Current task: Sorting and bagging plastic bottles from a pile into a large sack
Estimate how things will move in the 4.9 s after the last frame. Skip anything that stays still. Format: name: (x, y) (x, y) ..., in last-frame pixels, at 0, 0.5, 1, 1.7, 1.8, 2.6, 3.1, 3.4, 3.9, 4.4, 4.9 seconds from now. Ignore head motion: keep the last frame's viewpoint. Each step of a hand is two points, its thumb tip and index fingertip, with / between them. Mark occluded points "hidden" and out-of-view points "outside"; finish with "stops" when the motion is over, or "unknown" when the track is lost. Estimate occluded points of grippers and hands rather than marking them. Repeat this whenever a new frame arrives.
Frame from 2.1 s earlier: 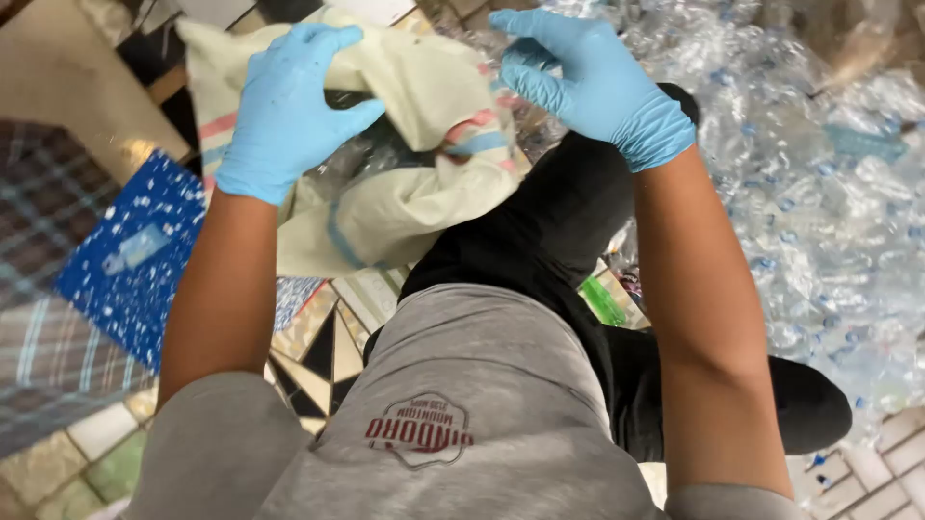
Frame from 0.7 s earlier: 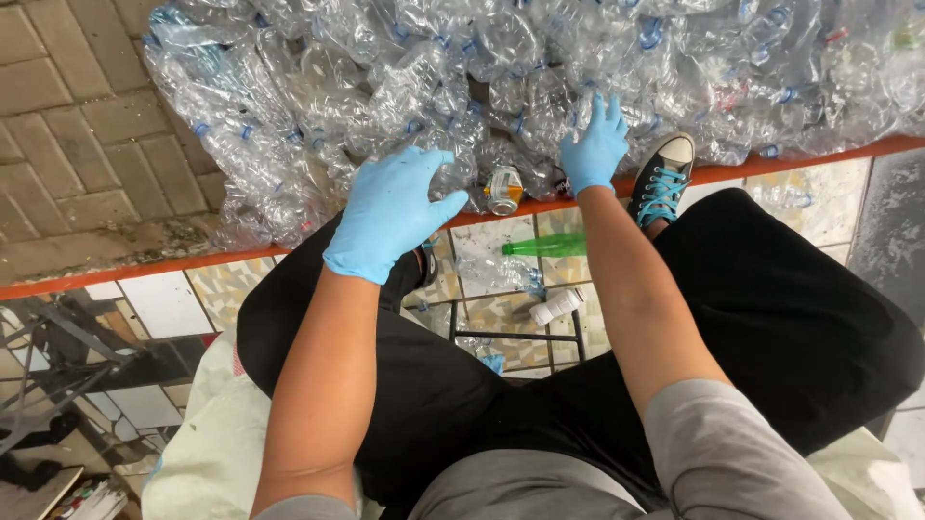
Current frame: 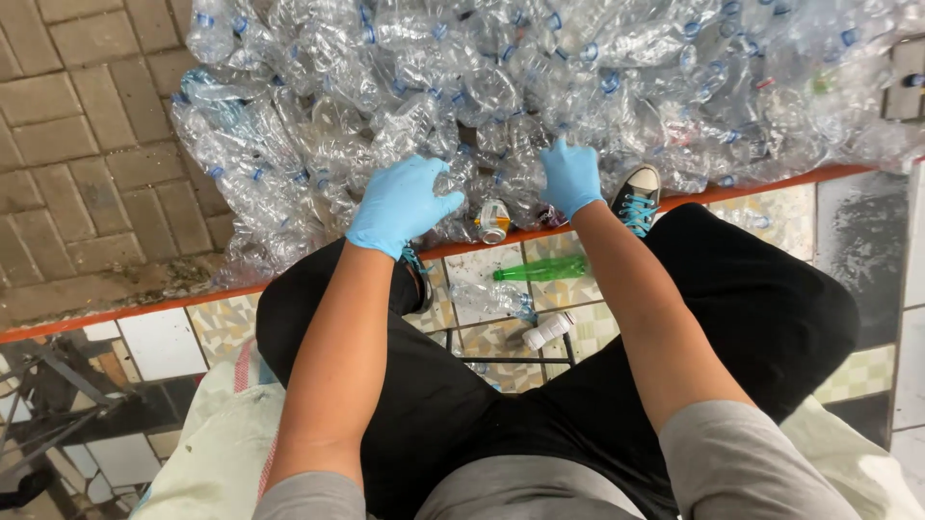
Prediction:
clear plastic bottle with blue neck ring: hidden (481, 187) (543, 348) (515, 305) (524, 320) (531, 335) (522, 303) (526, 310) (527, 304) (565, 414) (524, 307)
left hand: (463, 193)/(447, 169) (523, 212)/(511, 182) (565, 402)/(558, 353) (537, 326)/(510, 307) (558, 373)/(500, 306) (547, 377)/(544, 339) (541, 339)/(516, 295) (545, 336)/(527, 292) (541, 340)/(509, 267) (546, 488)/(594, 445) (544, 339)/(532, 320)
right hand: (553, 182)/(549, 165) (499, 264)/(529, 248) (541, 328)/(539, 268) (510, 287)/(521, 266) (516, 292)/(528, 269) (520, 317)/(527, 291) (499, 298)/(518, 259) (502, 308)/(521, 269) (515, 292)/(532, 250) (612, 362)/(549, 324) (502, 284)/(507, 269)

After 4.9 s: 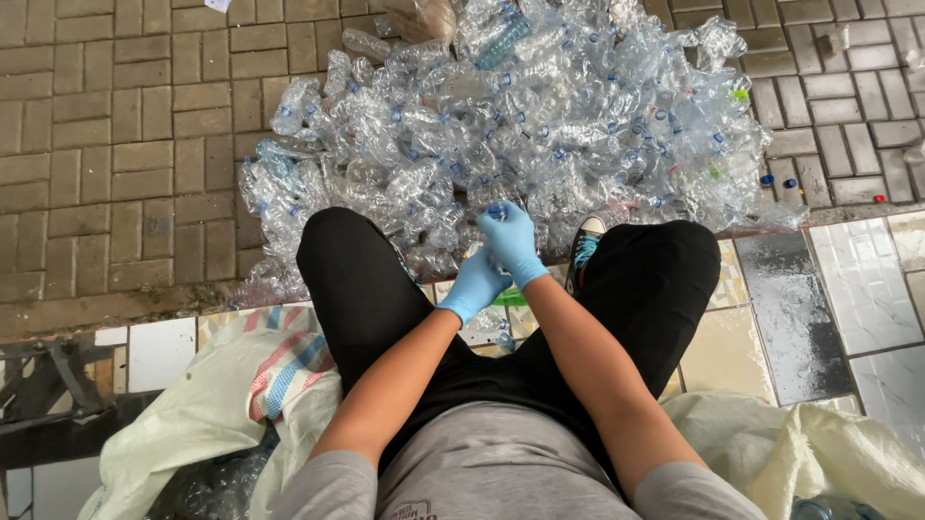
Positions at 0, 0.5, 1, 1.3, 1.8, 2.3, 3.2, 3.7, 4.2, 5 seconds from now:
clear plastic bottle with blue neck ring: (496, 248) (475, 241) (490, 269) (494, 268) (472, 234) (500, 256) (503, 201) (497, 167) (505, 179) (261, 260)
left hand: (511, 277)/(502, 264) (494, 248)/(496, 267) (484, 277)/(511, 286) (514, 279)/(512, 285) (482, 252)/(477, 246) (541, 284)/(517, 294) (527, 227)/(513, 210) (502, 180)/(501, 175) (508, 206)/(507, 206) (294, 263)/(271, 246)
right hand: (479, 225)/(483, 217) (468, 203)/(460, 195) (485, 201)/(482, 213) (482, 217)/(484, 228) (456, 204)/(467, 209) (506, 204)/(480, 200) (491, 150)/(496, 164) (498, 117)/(498, 136) (505, 156)/(509, 161) (190, 243)/(227, 241)

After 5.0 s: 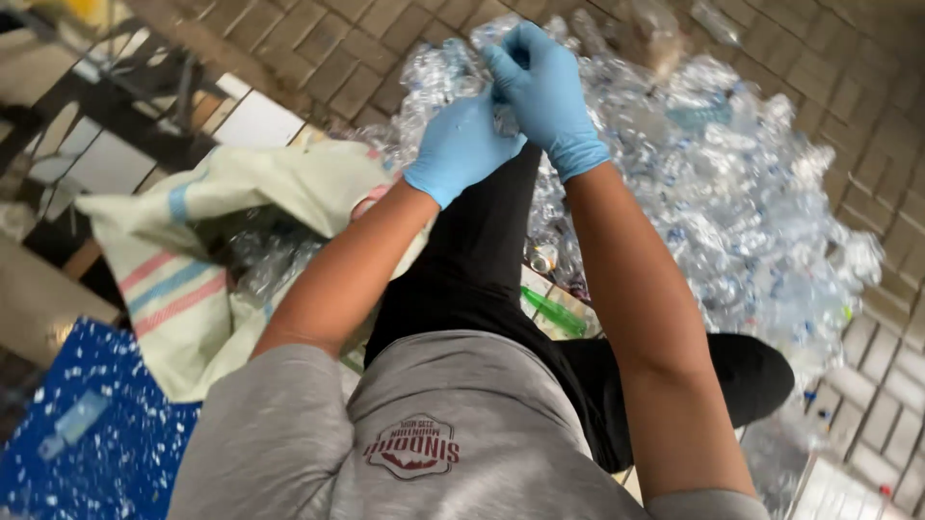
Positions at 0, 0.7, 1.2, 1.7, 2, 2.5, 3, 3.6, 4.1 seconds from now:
clear plastic bottle with blue neck ring: (504, 104) (237, 223) hidden hidden hidden hidden hidden hidden hidden
green plastic bottle: (555, 312) (555, 312) (555, 312) (555, 312) (555, 312) (555, 317) (589, 247) (630, 211) (599, 212)
left hand: (516, 127)/(506, 103) (252, 235)/(203, 197) (396, 156)/(385, 94) unknown
right hand: (488, 47)/(510, 68) (291, 211)/(252, 188) (600, 94)/(582, 78) (609, 265)/(605, 258) (553, 298)/(553, 299) (567, 319)/(570, 314) (577, 244)/(583, 249) (631, 237)/(605, 207) (574, 225)/(568, 224)

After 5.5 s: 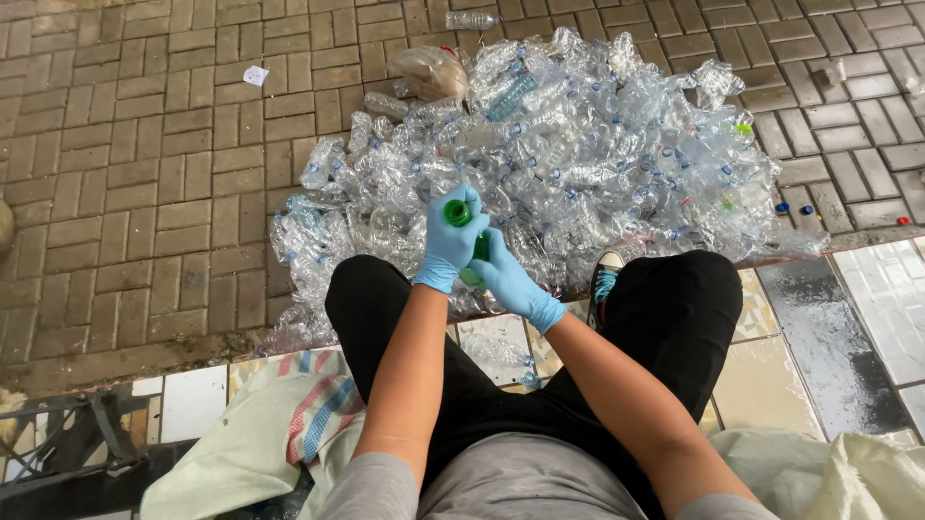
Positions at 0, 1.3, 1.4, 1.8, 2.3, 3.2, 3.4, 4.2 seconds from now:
green plastic bottle: (471, 248) (489, 287) (488, 286) (499, 266) (499, 279) (515, 372) (515, 376) (519, 370)
left hand: (484, 216)/(476, 214) (502, 257)/(502, 258) (501, 250)/(500, 251) (510, 236)/(507, 243) (524, 276)/(521, 250) (549, 363)/(534, 352) (550, 383)/(530, 371) (546, 356)/(522, 363)
right hand: (464, 264)/(472, 239) (469, 309)/(473, 302) (467, 308)/(469, 299) (454, 314)/(453, 297) (499, 336)/(487, 308) (517, 407)/(510, 405) (515, 399)/(510, 393) (501, 369)/(501, 349)

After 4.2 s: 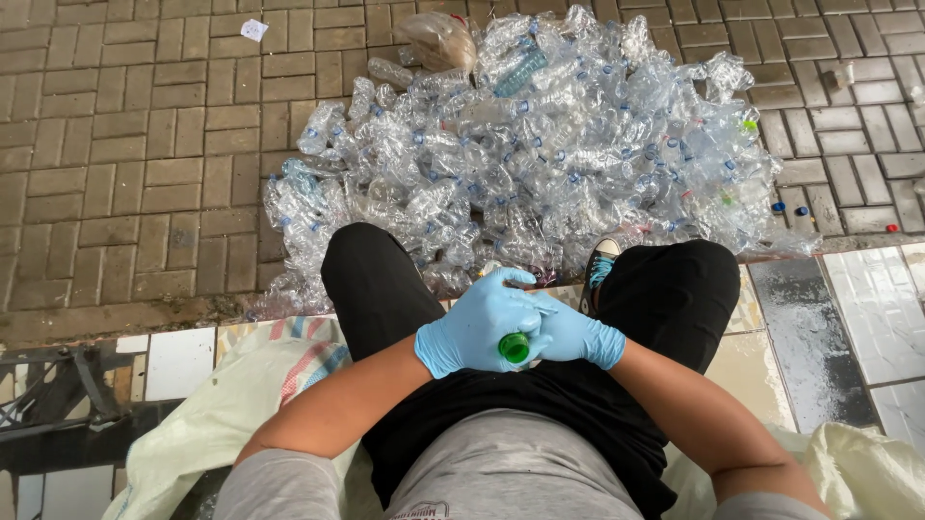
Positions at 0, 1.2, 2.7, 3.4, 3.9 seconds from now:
green plastic bottle: (515, 348) (525, 291) (240, 484) stops
left hand: (547, 334)/(522, 340) (534, 261)/(525, 272) (172, 435)/(132, 425) (501, 197)/(501, 185) (500, 225)/(493, 213)
right hand: (498, 345)/(499, 326) (477, 258)/(485, 249) (300, 329)/(273, 299) (526, 268)/(525, 271) (508, 337)/(501, 312)

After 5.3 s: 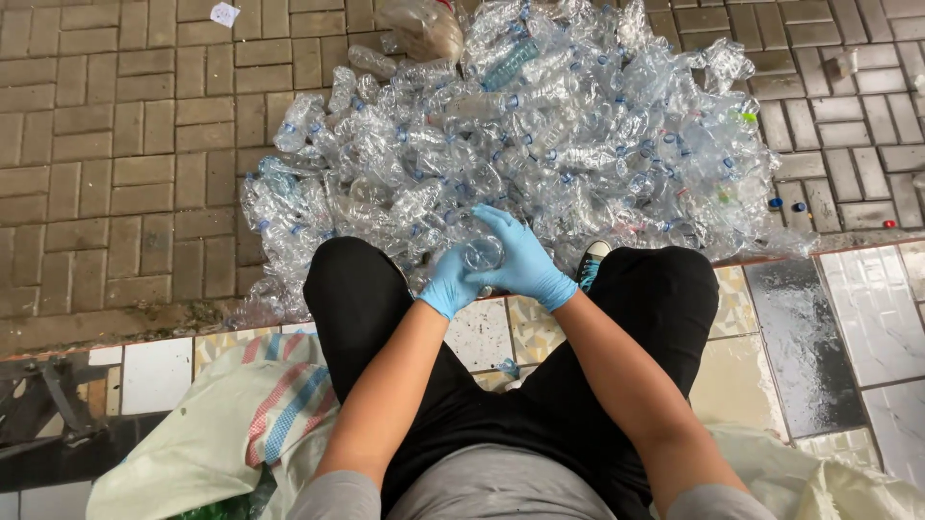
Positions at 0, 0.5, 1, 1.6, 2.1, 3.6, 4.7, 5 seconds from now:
clear plastic bottle with blue neck ring: (480, 256) (495, 232) (494, 239) (502, 251) (507, 241) (540, 261) (535, 254) (534, 254)
left hand: (483, 233)/(490, 240) (485, 235)/(511, 268) (479, 231)/(504, 250) (484, 225)/(498, 228) (509, 257)/(513, 223) (496, 315)/(554, 285) (516, 300)/(548, 276) (518, 298)/(545, 277)
right hand: (465, 282)/(471, 216) (481, 247)/(507, 214) (486, 263)/(499, 221) (491, 268)/(488, 242) (508, 215)/(517, 180) (571, 204)/(527, 198) (562, 193)/(526, 197) (559, 192)/(523, 197)

